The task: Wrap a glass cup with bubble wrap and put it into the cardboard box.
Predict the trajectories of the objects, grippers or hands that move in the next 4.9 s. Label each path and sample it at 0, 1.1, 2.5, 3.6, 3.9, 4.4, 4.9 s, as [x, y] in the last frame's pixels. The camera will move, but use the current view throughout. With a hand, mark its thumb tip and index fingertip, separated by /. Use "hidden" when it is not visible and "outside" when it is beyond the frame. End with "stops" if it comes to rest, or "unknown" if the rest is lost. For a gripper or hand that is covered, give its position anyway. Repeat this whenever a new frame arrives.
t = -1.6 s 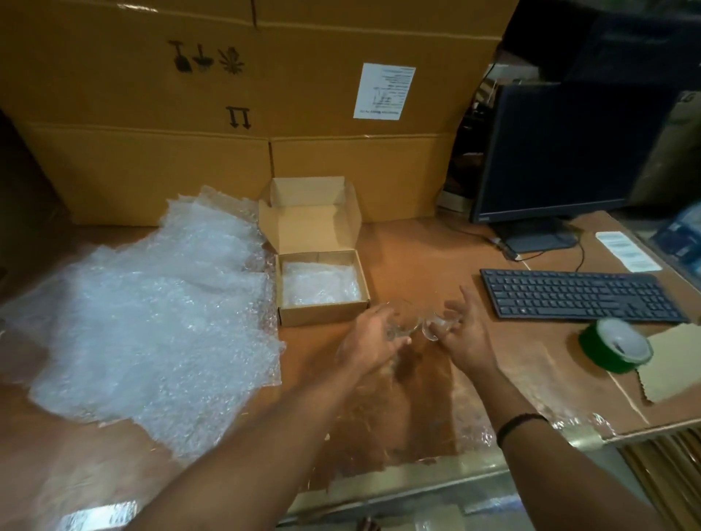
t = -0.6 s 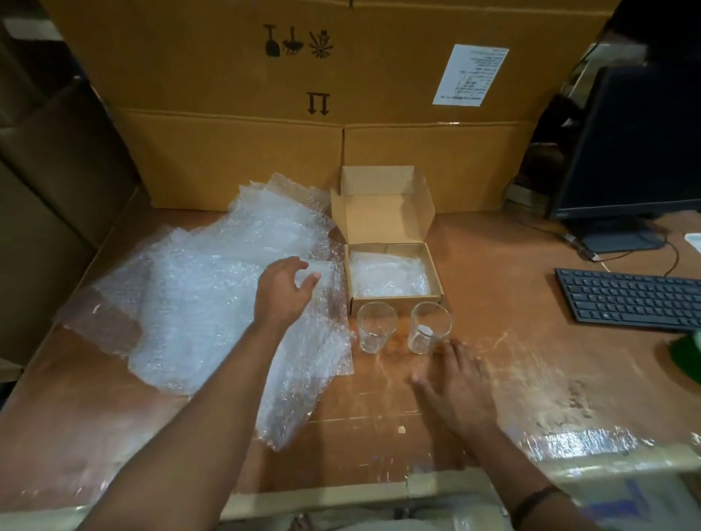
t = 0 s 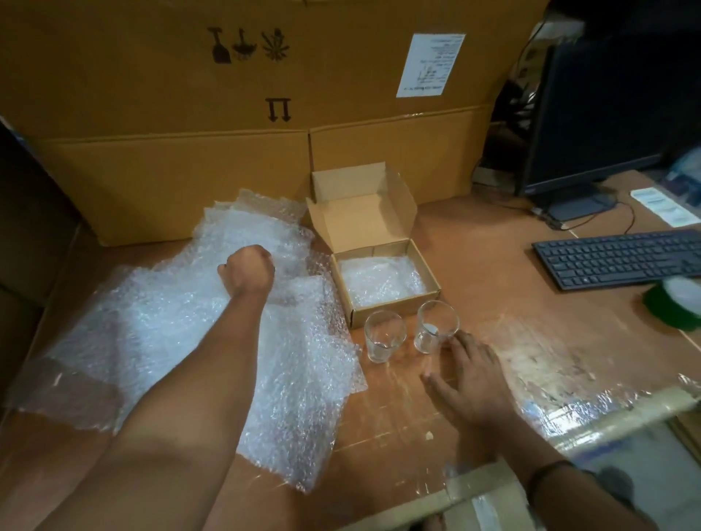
small bubble wrap sheet: [254, 241] [398, 364] [481, 408] [472, 395] [475, 398] [453, 405] [511, 366]
left hand: [257, 262]/[266, 260] [352, 340]/[360, 343] [401, 402]/[428, 405] [417, 428]/[430, 418] [442, 418]/[425, 411] [429, 403]/[421, 392] [379, 375]/[361, 351]
right hand: [428, 369]/[449, 340] [465, 333]/[449, 312] [530, 367]/[522, 371] [535, 387]/[524, 386] [527, 384]/[518, 396] [472, 401]/[453, 367] [517, 350]/[509, 342]

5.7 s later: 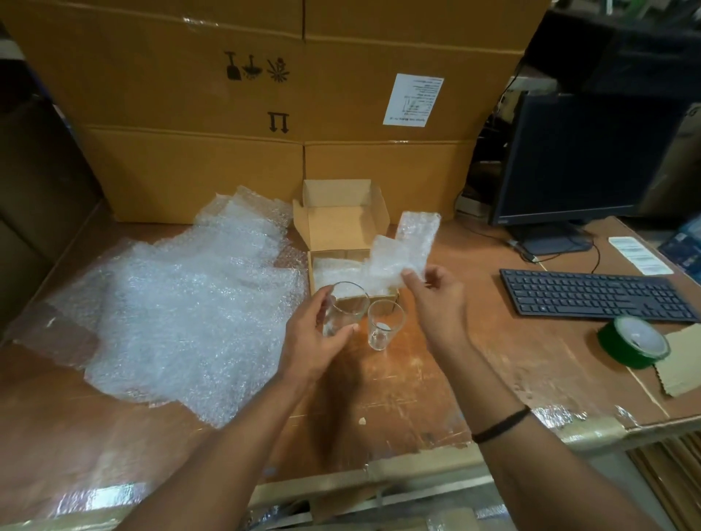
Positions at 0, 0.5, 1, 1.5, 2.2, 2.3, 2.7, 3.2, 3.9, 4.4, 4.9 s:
clear glass cup: [343, 310] [325, 311] [334, 314] [339, 321] [342, 328] [342, 329] [331, 343] stops
small bubble wrap sheet: [401, 254] [345, 292] [336, 313] [341, 320] [338, 333] [338, 333] [331, 344] stops
small bubble wrap sheet: hidden hidden hidden hidden hidden hidden hidden hidden [240, 231] [248, 213] [270, 236]
left hand: [356, 325]/[334, 286] [349, 320]/[326, 283] [350, 332]/[334, 290] [356, 345]/[339, 296] [356, 355]/[336, 302] [355, 355]/[336, 303] [343, 364]/[321, 324] [278, 325]/[280, 291] [247, 262]/[244, 256] [248, 220]/[253, 219] [231, 211]/[236, 205]
right hand: [406, 268]/[408, 270] [361, 314]/[337, 308] [366, 317]/[335, 301] [381, 307]/[345, 302] [370, 337]/[346, 333] [374, 335]/[344, 329] [441, 343]/[428, 320] [416, 358]/[421, 344] [414, 358]/[420, 343] [415, 355]/[420, 340] [424, 350]/[428, 337]

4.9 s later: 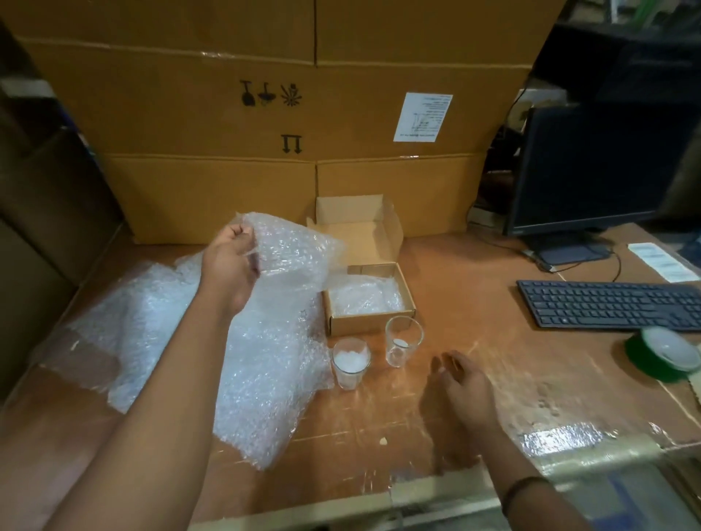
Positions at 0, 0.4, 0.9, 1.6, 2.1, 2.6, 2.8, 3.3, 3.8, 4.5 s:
small bubble wrap sheet: [287, 257] [339, 310] [405, 330] [371, 315] [377, 292] [375, 303] [374, 304] [372, 305] [371, 331] [373, 316]
left hand: [250, 234]/[254, 228] [320, 290]/[334, 290] [354, 302]/[348, 308] [335, 269]/[338, 269] [349, 269]/[342, 264] [316, 293]/[341, 284] [306, 294]/[339, 288] [344, 298]/[345, 285] [332, 325]/[353, 305] [364, 388]/[359, 342]
right hand: [444, 367]/[447, 354] [411, 302]/[419, 266] [450, 274]/[418, 273] [397, 274]/[402, 276] [398, 283]/[400, 261] [411, 297]/[405, 290] [421, 279]/[402, 280] [399, 305]/[396, 292] [379, 333]/[366, 310] [379, 335]/[382, 330]

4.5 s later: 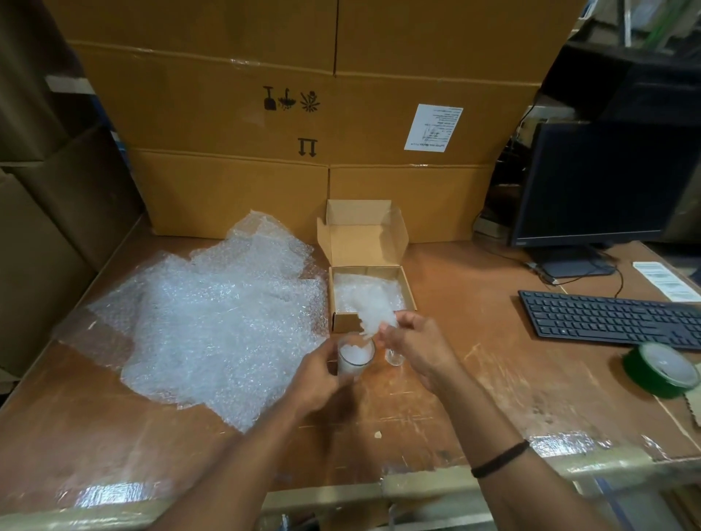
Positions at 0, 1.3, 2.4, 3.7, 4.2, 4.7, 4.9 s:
clear glass cup: [353, 357] [343, 330] [349, 272] [352, 293] stops
clear glass cup: [395, 354] [395, 354] [395, 354] [397, 335] [361, 341] stops
small bubble wrap sheet: [375, 311] [345, 325] [352, 264] [351, 287] stops
left hand: [362, 381]/[360, 336] [353, 354]/[345, 318] [342, 321]/[331, 288] [336, 333]/[338, 301] [299, 324]/[297, 306] [282, 270]/[284, 267] [293, 270]/[290, 264]
right hand: [379, 330]/[382, 325] [371, 339]/[346, 322] [353, 262]/[372, 243] [378, 349]/[391, 308] [347, 353]/[359, 306] [389, 350]/[399, 329] [384, 350]/[396, 334]

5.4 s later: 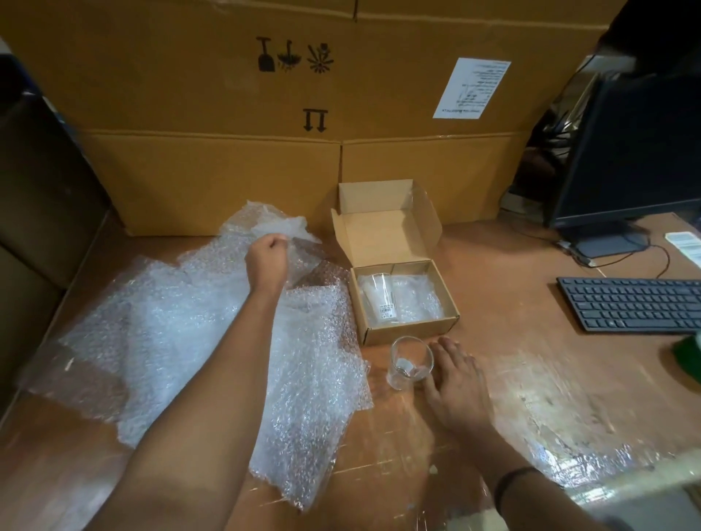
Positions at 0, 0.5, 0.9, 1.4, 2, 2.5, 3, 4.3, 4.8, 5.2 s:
small bubble wrap sheet: [283, 235] [281, 267] [383, 332] [492, 350] [500, 389] [507, 385] [508, 397] [490, 406] [504, 349] [468, 311]
left hand: [282, 240]/[290, 240] [221, 247]/[267, 253] [361, 329]/[364, 325] [475, 392]/[455, 341] [483, 432]/[492, 416] [475, 378]/[474, 398] [530, 446]/[493, 390] [458, 409]/[464, 383] [443, 430]/[444, 427] [421, 395]/[379, 343]
right hand: [425, 372]/[433, 346] [424, 368]/[434, 346] [483, 312]/[457, 319] [514, 354]/[542, 309] [522, 386]/[524, 369] [550, 387]/[552, 401] [532, 401]/[538, 368] [509, 402]/[479, 379] [516, 361]/[518, 352] [478, 342]/[476, 330]

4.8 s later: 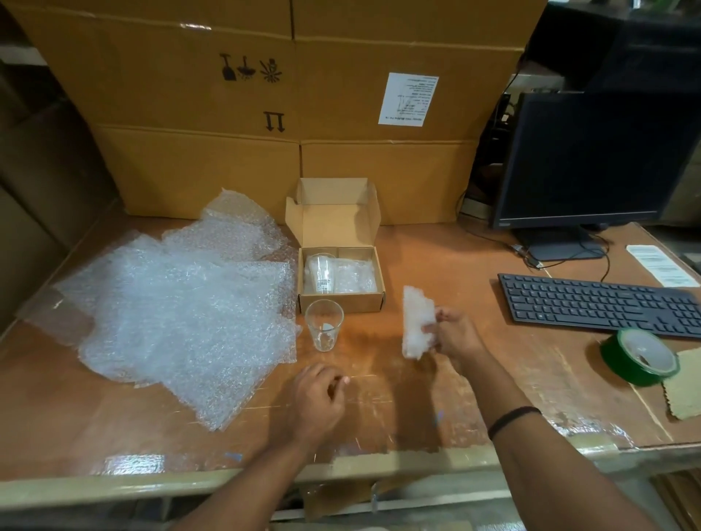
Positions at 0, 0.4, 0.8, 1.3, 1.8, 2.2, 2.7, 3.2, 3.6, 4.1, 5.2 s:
small bubble wrap sheet: [417, 322] [381, 283] [321, 304] [319, 314] stops
small bubble wrap sheet: hidden hidden hidden hidden hidden hidden [223, 218] [223, 218] [228, 219] [240, 185] [409, 331]
left hand: [345, 381]/[346, 379] [332, 350]/[304, 306] [337, 341]/[322, 312] [332, 349]/[322, 316] [332, 349]/[325, 310] [331, 349]/[326, 311] [257, 313]/[266, 289] [261, 253]/[265, 249] [256, 252]/[254, 256] [233, 209]/[239, 202] [369, 281]/[380, 293]
right hand: [426, 332]/[425, 322] [385, 308]/[386, 299] [344, 306]/[334, 293] [333, 330]/[326, 329] [337, 332]/[320, 326] [335, 337]/[322, 327] [379, 324]/[376, 305] [353, 339]/[371, 320] [353, 339]/[371, 323] [352, 339]/[370, 324] [446, 330]/[464, 308]

